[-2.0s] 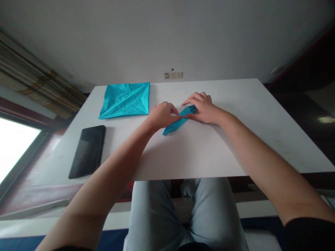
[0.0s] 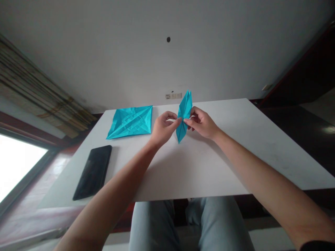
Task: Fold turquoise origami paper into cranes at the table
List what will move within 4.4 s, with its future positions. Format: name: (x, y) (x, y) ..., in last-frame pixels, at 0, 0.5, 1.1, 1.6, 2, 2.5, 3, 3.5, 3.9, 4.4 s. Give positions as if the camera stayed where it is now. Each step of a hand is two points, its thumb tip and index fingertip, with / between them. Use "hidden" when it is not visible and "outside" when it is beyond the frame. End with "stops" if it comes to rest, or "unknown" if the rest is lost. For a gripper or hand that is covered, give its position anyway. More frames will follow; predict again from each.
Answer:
turquoise origami crane: (184, 116) (186, 113) (187, 105) (183, 109) (187, 111) (189, 111) (189, 110) (189, 109) (188, 109) (184, 115)
left hand: (184, 119)/(176, 121) (180, 121)/(179, 120) (184, 119)/(182, 117) (180, 112)/(179, 117) (185, 118)/(177, 115) (187, 117)/(177, 115) (183, 118)/(178, 117) (182, 114)/(183, 119) (185, 118)/(179, 117) (184, 116)/(177, 112)
right hand: (181, 122)/(188, 119) (180, 123)/(185, 126) (184, 118)/(184, 122) (186, 118)/(186, 113) (183, 118)/(184, 115) (184, 118)/(185, 117) (183, 119)/(184, 119) (184, 115)/(186, 117) (182, 120)/(183, 118) (184, 117)/(188, 111)

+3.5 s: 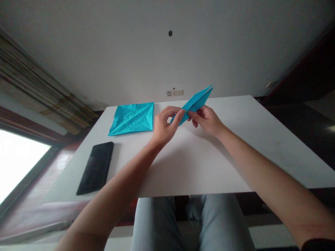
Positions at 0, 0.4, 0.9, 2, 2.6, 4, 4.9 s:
turquoise origami crane: (192, 105) (190, 106) (187, 112) (188, 113) (187, 114) (185, 112) (187, 108)
left hand: (185, 111)/(185, 116) (187, 114)/(182, 114) (187, 113)/(179, 108) (186, 113)/(185, 113) (189, 118)/(185, 107) (180, 108)/(175, 114) (187, 115)/(178, 114)
right hand: (187, 112)/(188, 114) (185, 117)/(186, 115) (187, 113)/(191, 107) (189, 110)/(194, 112) (186, 117)/(186, 106) (192, 106)/(195, 112) (185, 118)/(190, 116)

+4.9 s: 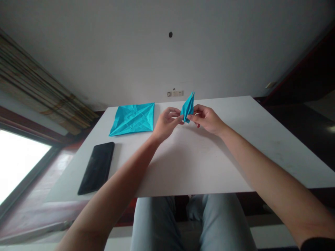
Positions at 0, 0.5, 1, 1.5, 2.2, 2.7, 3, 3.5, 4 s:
turquoise origami crane: (187, 109) (188, 108) (184, 106) (185, 106) (186, 108) (188, 107) (184, 106) (179, 109) (184, 110)
left hand: (187, 116)/(178, 114) (190, 122)/(183, 115) (184, 115)/(177, 114) (185, 115)/(176, 107) (183, 111)/(182, 114) (188, 116)/(183, 114) (188, 114)/(184, 115) (187, 114)/(182, 110) (185, 113)/(177, 105)
right hand: (185, 118)/(190, 116) (185, 117)/(191, 117) (185, 116)/(192, 107) (186, 114)/(191, 103) (187, 115)/(186, 115) (183, 121)/(191, 109) (185, 119)/(185, 113) (184, 124)/(177, 112) (187, 114)/(190, 107)

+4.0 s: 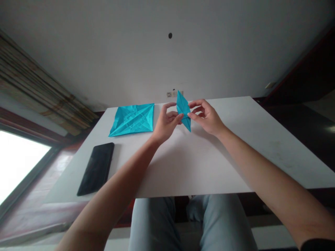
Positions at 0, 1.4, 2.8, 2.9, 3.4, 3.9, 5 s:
turquoise origami crane: (184, 111) (184, 120) (183, 122) (183, 122) (184, 122) (183, 122) (186, 118)
left hand: (185, 114)/(176, 106) (182, 112)/(176, 108) (178, 109)/(174, 106) (178, 109)/(174, 107) (181, 112)/(180, 106) (179, 109)/(170, 100) (186, 124)/(182, 112)
right hand: (186, 114)/(189, 108) (183, 123)/(189, 109) (183, 122)/(182, 111) (184, 122)/(182, 111) (184, 122)/(182, 112) (182, 122)/(185, 119) (188, 112)/(194, 115)

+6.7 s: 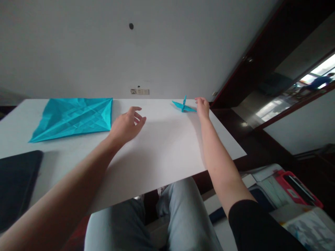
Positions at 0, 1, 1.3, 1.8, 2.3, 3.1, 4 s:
turquoise origami crane: (184, 107) (197, 101) stops
creased turquoise paper sheet: (76, 117) (76, 117) (76, 117) (71, 114) (154, 84) (146, 102) (153, 121)
left hand: (144, 119)/(142, 111) (145, 121)/(142, 116) (131, 115)/(122, 103) (97, 116)/(97, 112) (133, 97)/(133, 96) (119, 98)/(116, 89) (126, 101)/(124, 105)
right hand: (195, 98)/(192, 99) (192, 105)/(195, 102) (194, 101)/(200, 93) (170, 109)/(172, 101) (163, 101)/(155, 99) (162, 100)/(164, 91) (163, 106)/(163, 109)

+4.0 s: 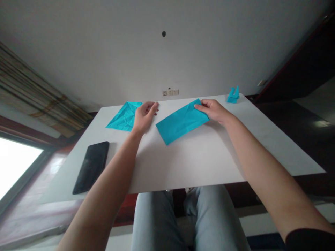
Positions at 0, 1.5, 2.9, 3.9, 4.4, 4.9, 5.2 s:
creased turquoise paper sheet: (183, 121) (178, 114) (179, 124) (181, 122) (180, 121) (177, 122) (177, 120)
left hand: (159, 103)/(157, 107) (173, 114)/(171, 109) (180, 132)/(176, 116) (177, 125)/(173, 117) (170, 119)/(170, 118) (167, 115)/(170, 111) (170, 115)/(168, 106)
right hand: (192, 105)/(193, 108) (182, 110)/(185, 108) (186, 116)/(183, 111) (184, 112)/(187, 117) (183, 120)/(184, 119) (184, 123)/(185, 120) (186, 119)/(187, 114)

